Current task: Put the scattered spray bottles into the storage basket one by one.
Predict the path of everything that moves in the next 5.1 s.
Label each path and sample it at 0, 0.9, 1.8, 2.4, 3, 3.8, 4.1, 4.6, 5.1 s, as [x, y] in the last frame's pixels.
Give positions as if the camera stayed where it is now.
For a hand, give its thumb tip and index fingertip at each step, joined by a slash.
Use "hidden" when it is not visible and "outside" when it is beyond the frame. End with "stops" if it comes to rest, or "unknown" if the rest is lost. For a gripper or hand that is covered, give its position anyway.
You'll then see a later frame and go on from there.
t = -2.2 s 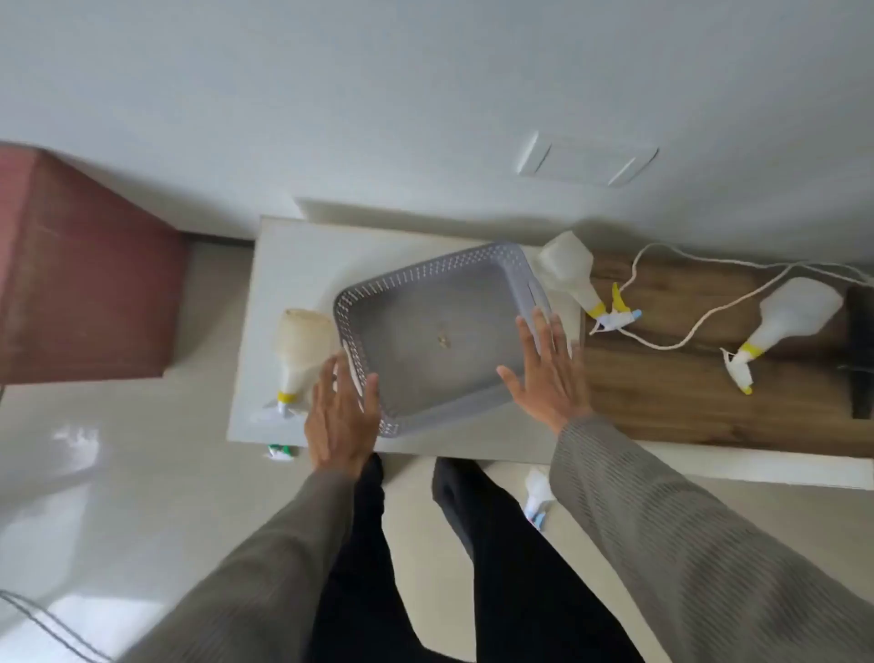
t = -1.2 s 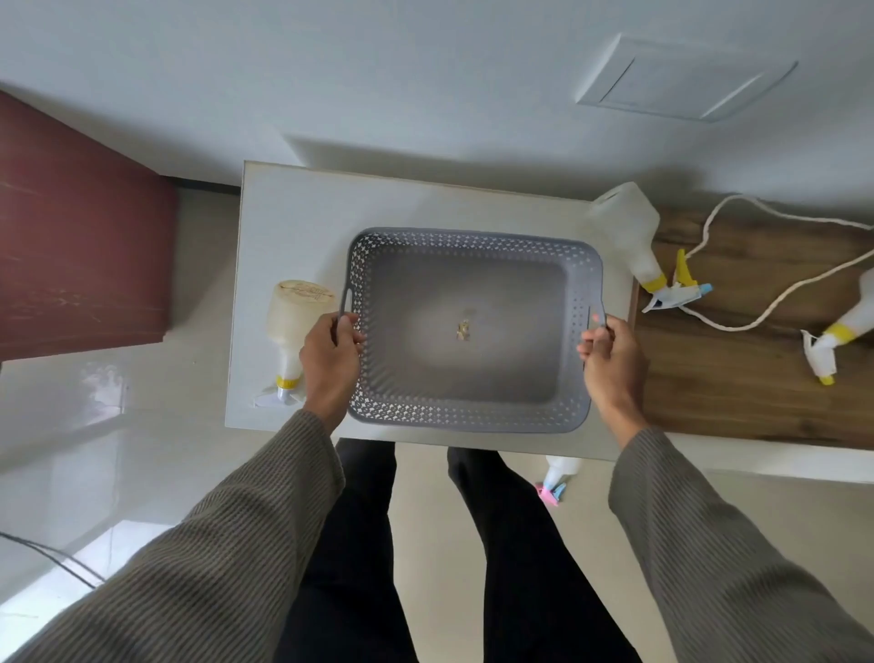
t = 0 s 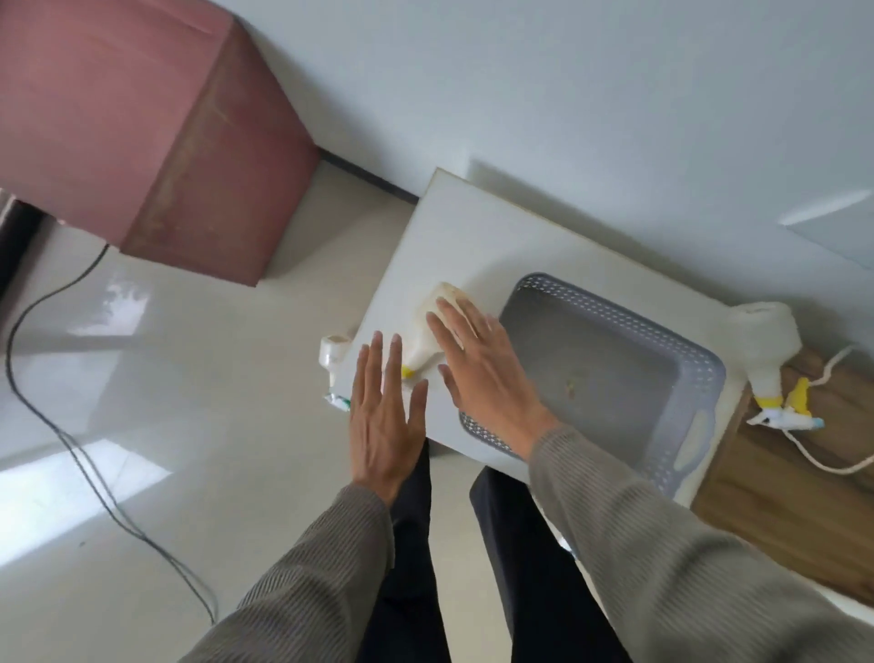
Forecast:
cream spray bottle with yellow collar and white nozzle: [427, 332] [484, 274] [559, 321] [546, 322] stops
spray bottle with yellow trigger and blue nozzle: [763, 353] [763, 353] [763, 353] [763, 353] [763, 353] [756, 370] [768, 349] [720, 371] [635, 371]
left hand: [419, 378]/[393, 336] [451, 322]/[412, 266] [556, 339]/[554, 303] [533, 351]/[538, 303] [647, 449]/[665, 421] [724, 367]/[794, 356] [733, 360]/[791, 325] [726, 405]/[710, 341] [619, 395]/[625, 350]
right hand: [446, 362]/[434, 310] [456, 284]/[484, 250] [556, 331]/[577, 319] [539, 338]/[574, 318] [662, 442]/[712, 413] [763, 484]/[825, 469] [768, 482]/[822, 465] [734, 396]/[767, 382] [631, 373]/[655, 366]

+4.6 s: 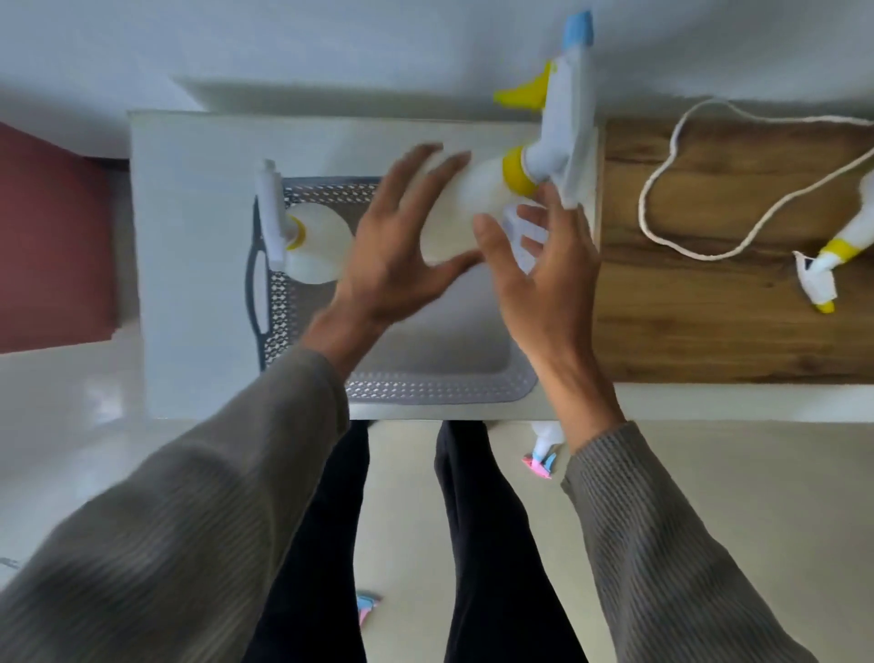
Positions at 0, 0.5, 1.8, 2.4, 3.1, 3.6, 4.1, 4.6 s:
spray bottle with yellow trigger and blue nozzle: [481, 195] [420, 244] [412, 244] stops
white spray bottle with yellow nozzle: [856, 230] [856, 230] [856, 230] [856, 230] [872, 198] [637, 269] [525, 273] [523, 268]
left hand: [488, 234]/[448, 164] [413, 281]/[397, 226] [477, 364]/[477, 319] [784, 304]/[785, 239] [723, 276]/[739, 227] [580, 318]/[648, 215] [542, 326]/[486, 246] [536, 311]/[489, 251]
right hand: [484, 217]/[532, 182] [386, 248]/[419, 227] [498, 307]/[554, 266] [796, 251]/outside [784, 269]/[802, 251] [756, 334]/[720, 343] [598, 360]/[714, 135] [505, 258]/[535, 232]

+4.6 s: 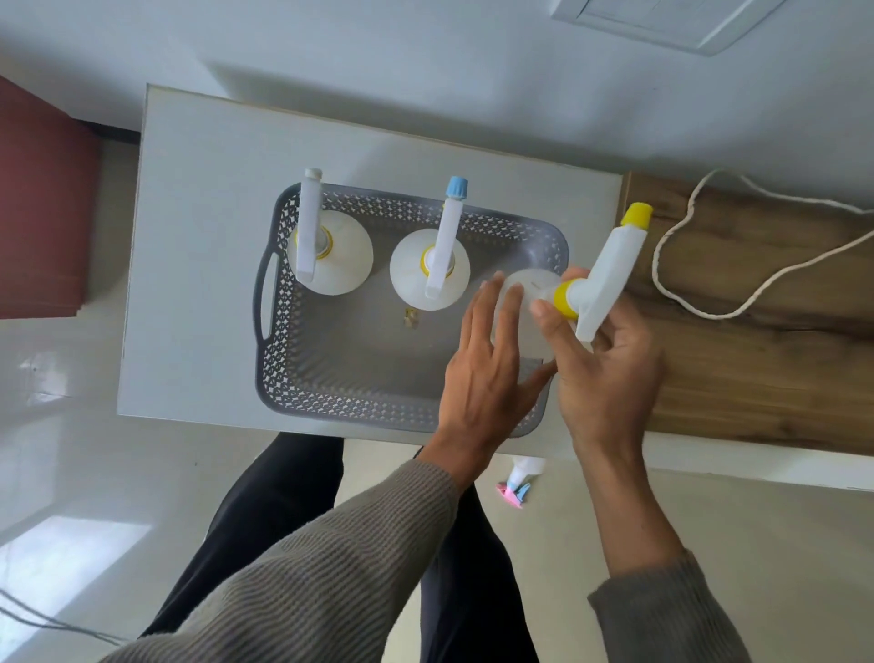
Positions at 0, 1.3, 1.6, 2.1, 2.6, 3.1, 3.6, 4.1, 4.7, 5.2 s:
white spray bottle with yellow nozzle: [544, 308] [516, 281] stops
spray bottle with pink head and blue collar: [522, 474] [522, 474] [522, 474] [522, 474] [522, 474] [522, 471] [540, 537] [458, 605] [307, 369] [316, 361]
left hand: [555, 354]/[513, 287] [510, 355]/[497, 305] [495, 479]/[515, 440] [530, 589]/[560, 571] [537, 519]/[565, 513] [507, 465]/[537, 464] [535, 575]/[543, 517] [464, 647]/[475, 550] [305, 398]/[299, 349] [307, 391]/[299, 346]
right hand: [538, 300]/[567, 277] [527, 340]/[584, 295] [589, 472]/[615, 456] [541, 583]/[584, 573] [522, 552]/[548, 545] [512, 512]/[544, 509] [569, 558]/[586, 550] [498, 639]/[510, 582] [289, 394]/[305, 366] [293, 384]/[317, 351]

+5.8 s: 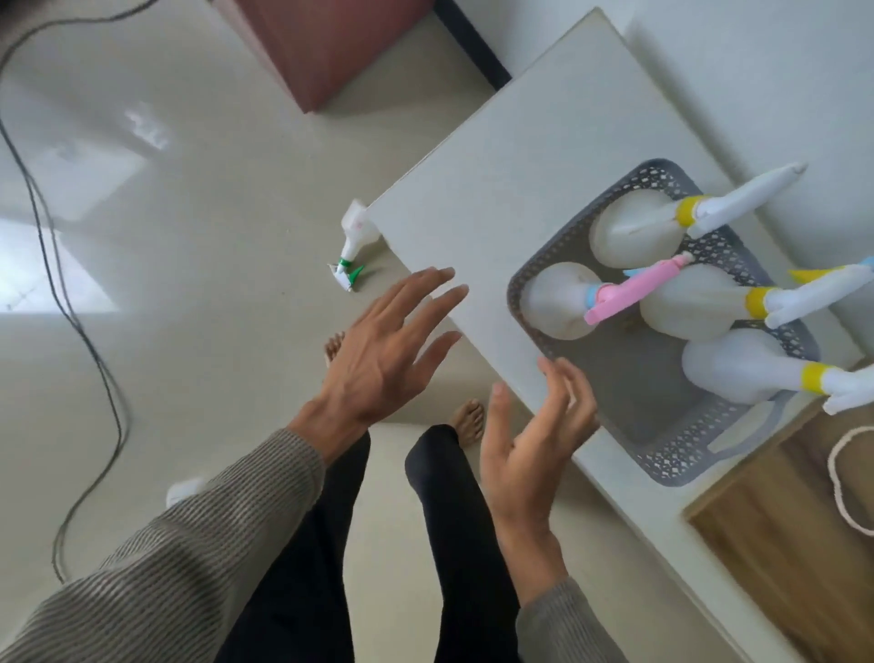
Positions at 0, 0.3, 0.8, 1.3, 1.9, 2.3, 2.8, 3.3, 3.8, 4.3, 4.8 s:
spray bottle with green trigger and collar: [356, 235] [356, 235] [356, 235] [358, 236] [292, 219] [274, 232] [495, 426] [671, 395] [638, 367] [632, 372] [632, 372]
left hand: [454, 326]/[455, 288] [320, 359]/[315, 322] [249, 292]/[248, 265] [275, 261]/[274, 242] [255, 240]/[262, 241] [257, 219]/[261, 200] [511, 467]/[516, 405] [663, 421]/[692, 381] [632, 392]/[652, 366] [589, 428]/[598, 370] [285, 535]/[271, 494]
right hand: [499, 386]/[541, 360] [361, 378]/[388, 339] [297, 291]/[300, 246] [367, 234]/[350, 215] [266, 240]/[305, 209] [255, 269]/[302, 229] [515, 440]/[537, 413] [699, 418]/[737, 414] [665, 379]/[690, 375] [619, 441]/[653, 446] [348, 508]/[356, 468]

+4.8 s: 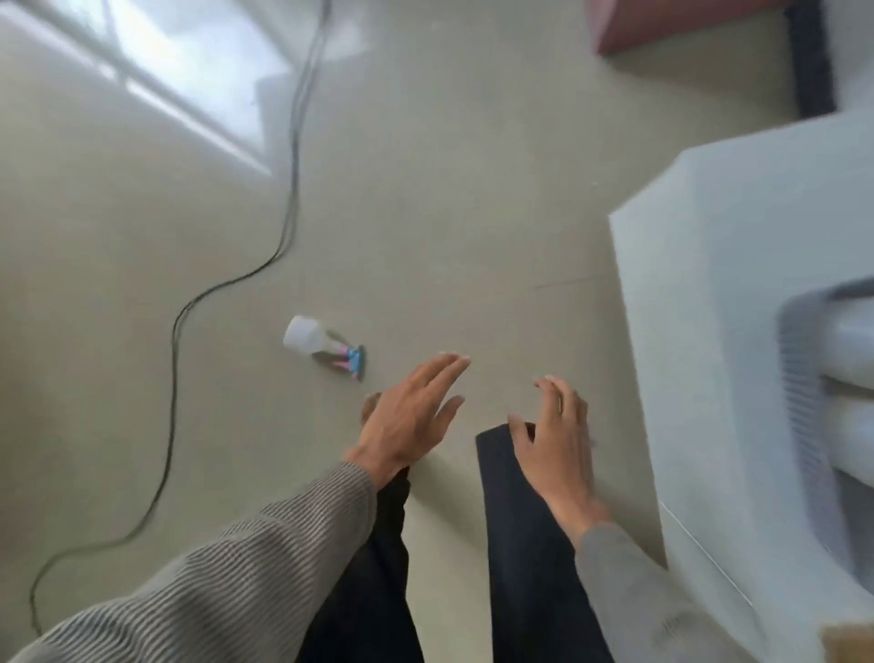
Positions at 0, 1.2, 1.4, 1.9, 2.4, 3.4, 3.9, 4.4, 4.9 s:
spray bottle with blue head and pink trigger: [315, 340] [313, 339] [309, 331] [403, 374] [693, 485] outside outside outside outside
left hand: [460, 397]/[465, 356] [301, 354]/[308, 316] [303, 351]/[297, 312] [403, 400]/[399, 364] [661, 417]/[687, 441] outside outside outside [651, 184]/[671, 128]
right hand: [513, 412]/[535, 382] [331, 348]/[323, 313] [340, 347]/[337, 314] [449, 350]/[470, 357] [801, 481]/[823, 456] outside outside outside [735, 491]/[776, 541]

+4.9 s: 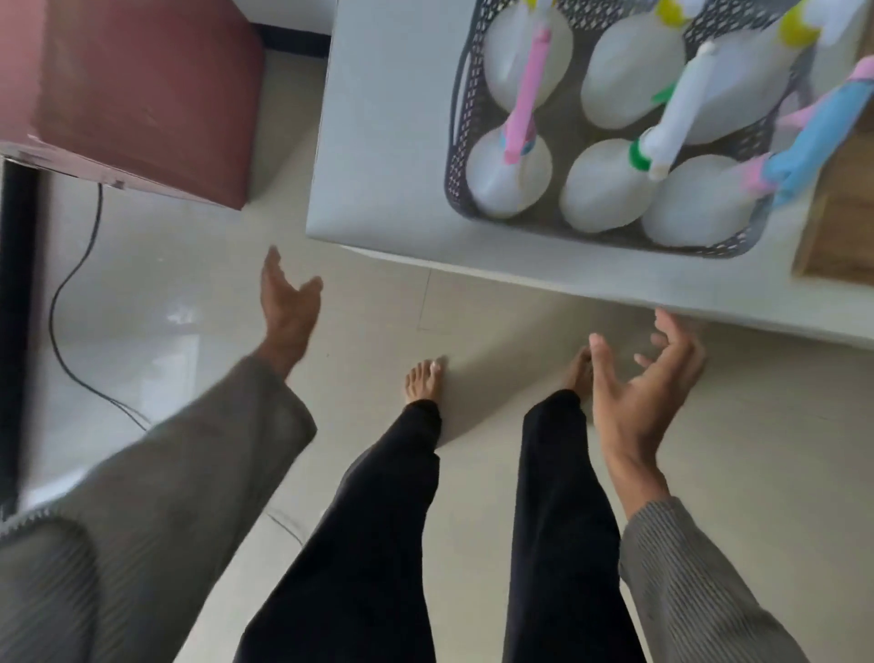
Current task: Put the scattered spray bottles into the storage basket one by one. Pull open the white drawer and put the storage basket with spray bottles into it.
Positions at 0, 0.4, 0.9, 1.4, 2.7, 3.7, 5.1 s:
gray perforated storage basket: [621, 123] [621, 123] [621, 123] [621, 123] [621, 123] [621, 123] [605, 148]
white drawer: hidden [515, 284] [528, 286] [519, 295] [502, 372] [500, 404] [500, 404]
left hand: [316, 285]/[277, 252] [332, 275]/[338, 240] [354, 273]/[335, 246] [423, 305]/[397, 254] [450, 480]/[443, 423] [387, 470]/[393, 438] [446, 118]/[464, 110]
right hand: [595, 340]/[657, 319] [532, 332]/[597, 292] [528, 346]/[581, 289] [520, 353]/[563, 299] [480, 510]/[525, 452] [472, 560]/[510, 507] [756, 147]/[761, 149]

